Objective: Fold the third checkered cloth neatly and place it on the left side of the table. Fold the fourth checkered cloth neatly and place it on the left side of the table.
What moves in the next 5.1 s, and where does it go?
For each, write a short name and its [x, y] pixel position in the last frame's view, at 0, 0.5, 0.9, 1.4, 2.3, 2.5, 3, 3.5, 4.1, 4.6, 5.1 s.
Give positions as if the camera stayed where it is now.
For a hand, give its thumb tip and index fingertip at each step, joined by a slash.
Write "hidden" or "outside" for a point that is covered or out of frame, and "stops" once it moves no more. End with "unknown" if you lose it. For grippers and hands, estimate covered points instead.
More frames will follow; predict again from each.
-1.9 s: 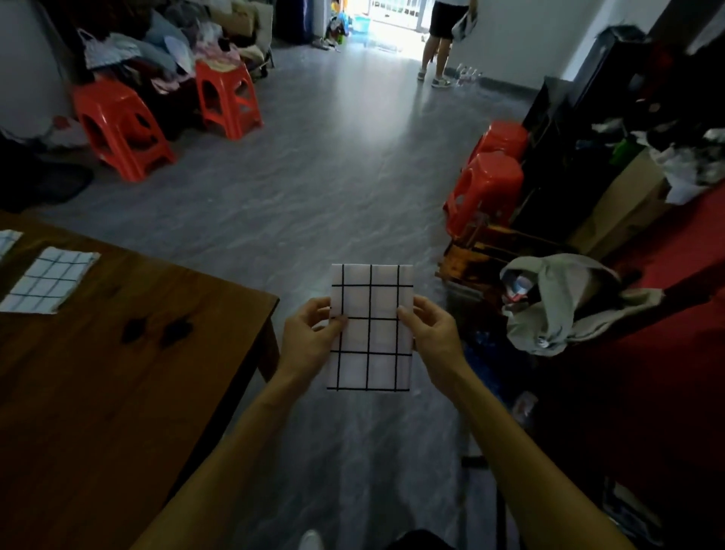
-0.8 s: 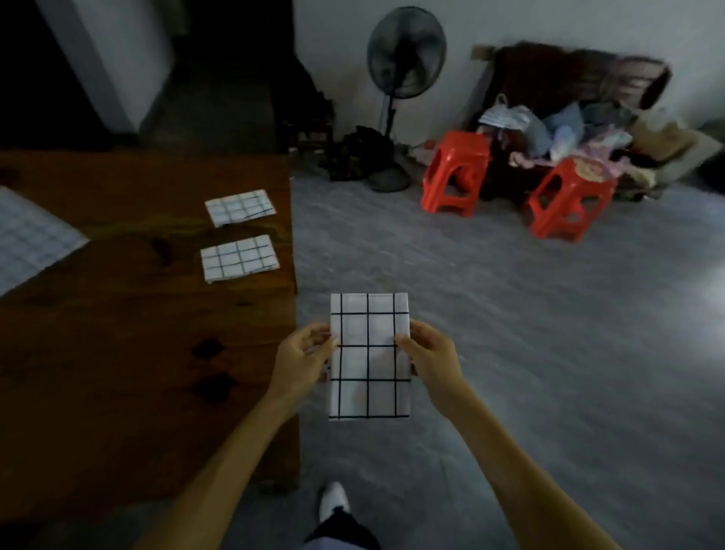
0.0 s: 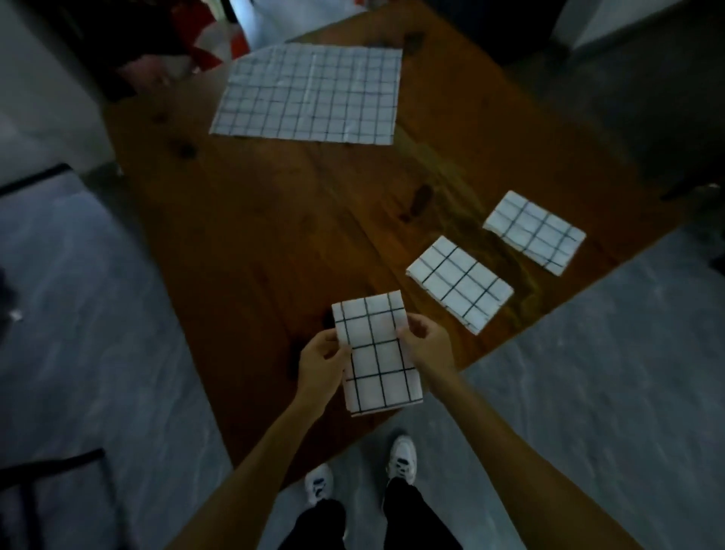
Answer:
white checkered cloth: [377, 353] [369, 344] [368, 337] stops
white checkered cloth: [310, 94] [310, 94] [310, 94] [310, 94] [310, 94] [310, 94] [310, 94] [310, 94] [310, 94] [310, 94] [308, 77]
left hand: [349, 342]/[348, 332] [314, 336]/[311, 324] [50, 311]/[80, 308] outside outside outside outside outside [226, 15]/[243, 24] [241, 60]/[251, 63] [252, 51]/[254, 55]
right hand: [399, 323]/[402, 315] [376, 306]/[377, 288] [150, 278]/[153, 250] outside outside outside outside outside [207, 10]/[225, 21] [230, 45]/[244, 56] [235, 60]/[251, 69]

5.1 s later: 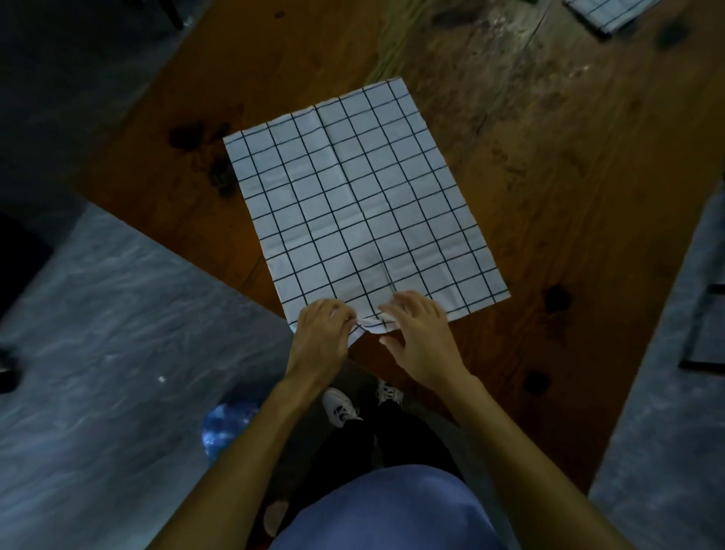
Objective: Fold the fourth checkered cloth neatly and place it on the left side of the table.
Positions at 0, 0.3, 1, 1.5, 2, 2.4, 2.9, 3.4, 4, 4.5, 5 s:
white checkered cloth: [360, 208] [354, 201] [342, 279] [349, 265] [405, 168] [419, 158] [408, 157] [406, 182] [406, 196] stops
left hand: [353, 320]/[353, 319] [361, 316]/[353, 284] [299, 337]/[259, 312] [189, 150]/[184, 116] outside outside [344, 110]/[354, 107] [349, 171]/[351, 154] [410, 154]/[408, 119] [384, 131]/[373, 97] [409, 143]/[406, 111]
right hand: [382, 337]/[381, 306] [380, 299]/[378, 282] [364, 344]/[367, 349] [559, 240]/[545, 225] outside [542, 37]/[541, 36] [491, 186]/[492, 170] [472, 234]/[475, 193] [429, 153]/[450, 132] [452, 157]/[478, 143] [441, 148]/[465, 131]

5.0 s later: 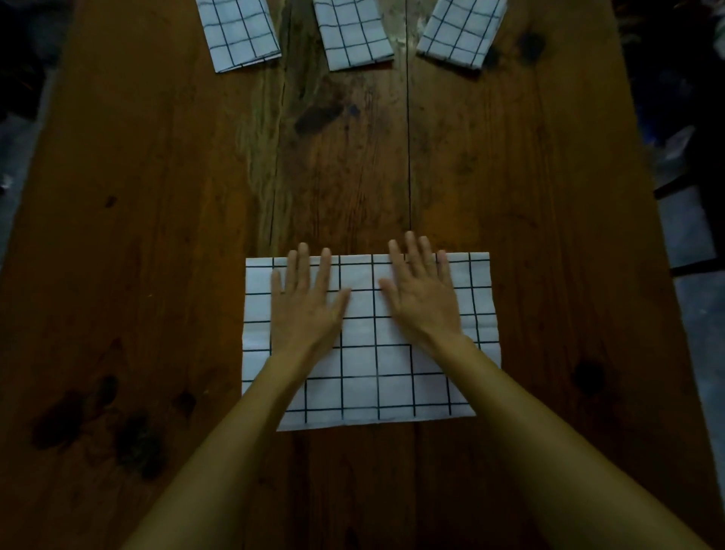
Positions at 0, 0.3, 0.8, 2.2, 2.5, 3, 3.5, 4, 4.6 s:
white checkered cloth: [372, 339] [372, 339] [372, 339] [365, 341] [358, 339] [346, 364] [371, 498] outside outside
left hand: [345, 286]/[322, 248] [310, 281]/[276, 248] [305, 285]/[268, 252] [336, 262]/[346, 250] [332, 255]/[349, 244] [311, 238]/[300, 153] [400, 391]/[410, 225] [556, 372]/[513, 321] outside/[569, 428]
right hand: [384, 275]/[398, 239] [412, 270]/[429, 234] [416, 281]/[437, 246] [375, 260]/[375, 253] [366, 270]/[363, 280] [363, 284]/[344, 299] [429, 358]/[386, 335] [640, 355]/[574, 324] [703, 291]/[656, 286]

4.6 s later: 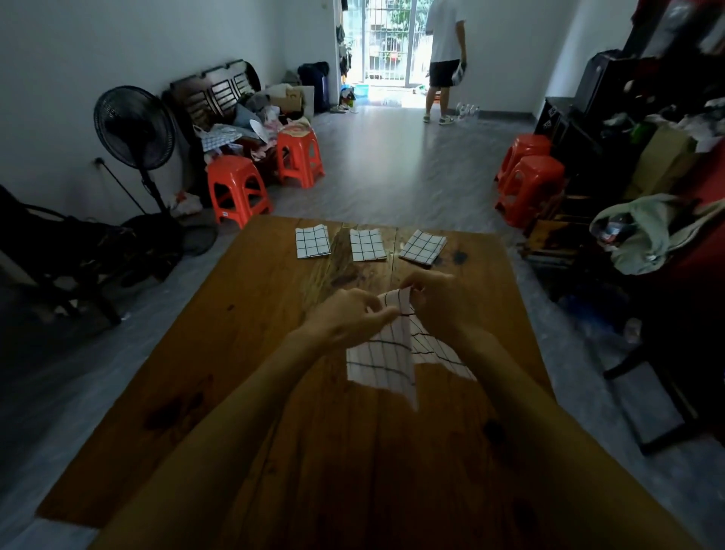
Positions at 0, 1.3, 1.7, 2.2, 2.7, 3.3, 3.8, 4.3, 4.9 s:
white checkered cloth: [397, 346] [351, 339] [356, 343] [372, 331] [370, 339] [371, 331] [392, 341] [388, 330] [379, 330]
left hand: [397, 307]/[384, 321] [364, 292]/[362, 293] [371, 289]/[371, 284] [340, 330]/[337, 325] [358, 309]/[361, 308] [371, 299]/[369, 287] [351, 325]/[352, 323] [369, 313]/[371, 308] [364, 296]/[376, 294]
right hand: [405, 287]/[400, 288] [383, 272]/[384, 279] [371, 278]/[373, 277] [388, 278]/[395, 277] [376, 286]/[379, 286] [385, 286]/[386, 288] [409, 276]/[410, 278] [404, 277]/[403, 280] [403, 297]/[398, 299]

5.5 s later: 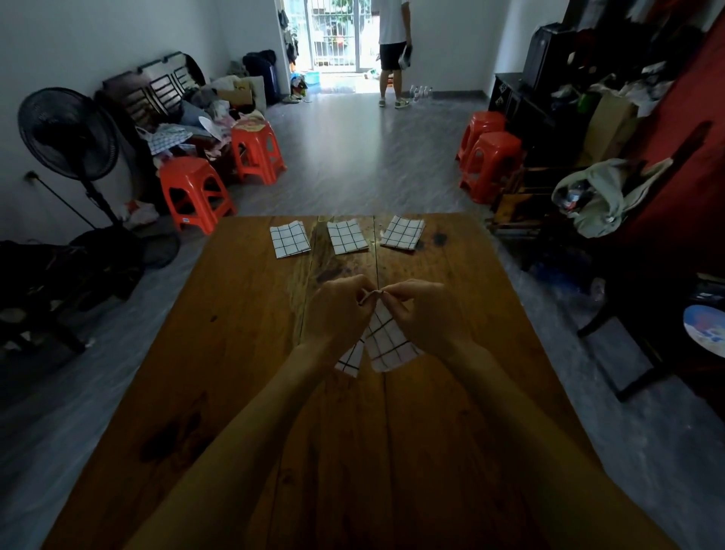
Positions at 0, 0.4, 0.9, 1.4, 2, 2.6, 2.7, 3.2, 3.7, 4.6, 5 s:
white checkered cloth: [382, 336] [377, 328] [386, 330] [402, 333] [404, 335] [382, 355] [370, 356] [352, 369] [382, 383] [396, 363] [356, 380]
left hand: [378, 289]/[374, 290] [371, 291]/[370, 295] [329, 306]/[332, 310] [393, 296]/[385, 301] [395, 290]/[401, 290] [358, 291]/[363, 293] [343, 300]/[349, 303] [339, 321]/[342, 321] [385, 338]/[389, 340] [383, 338]/[377, 317] [336, 355]/[336, 358]
right hand: [384, 293]/[381, 287] [386, 290]/[381, 289] [409, 296]/[403, 300] [408, 293]/[407, 298] [406, 293]/[402, 289] [390, 316]/[390, 319] [389, 328]/[388, 330] [393, 362]/[391, 364] [385, 344]/[382, 340] [408, 340]/[402, 344] [380, 347]/[379, 347]

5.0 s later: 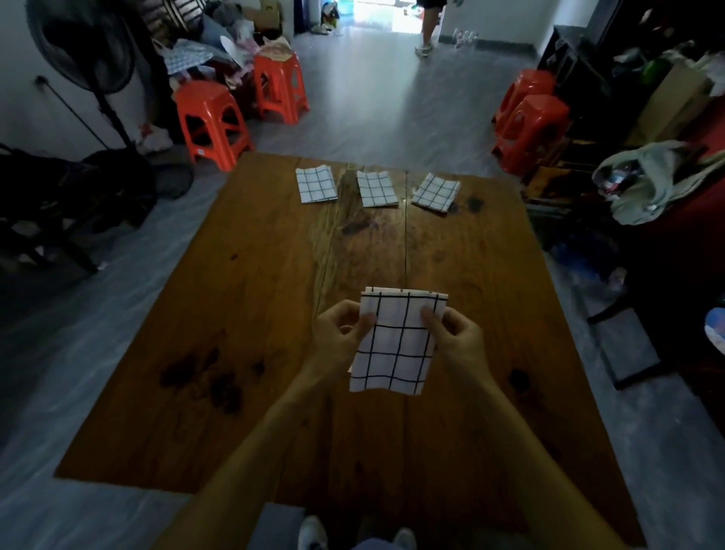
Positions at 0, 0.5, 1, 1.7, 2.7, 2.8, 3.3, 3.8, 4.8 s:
white checkered cloth: [395, 340] [346, 367] [366, 376] [368, 384] stops
left hand: [376, 312]/[374, 315] [327, 325]/[332, 327] [345, 343]/[347, 343] [345, 344]/[337, 336] [367, 366]/[361, 338] stops
right hand: [423, 309]/[420, 309] [378, 328]/[375, 335] [389, 336]/[386, 352] [363, 372]/[375, 352] [374, 430]/[394, 403] [374, 429]/[394, 404] [375, 394]/[391, 370] [380, 444]/[394, 424] [383, 409]/[393, 392]

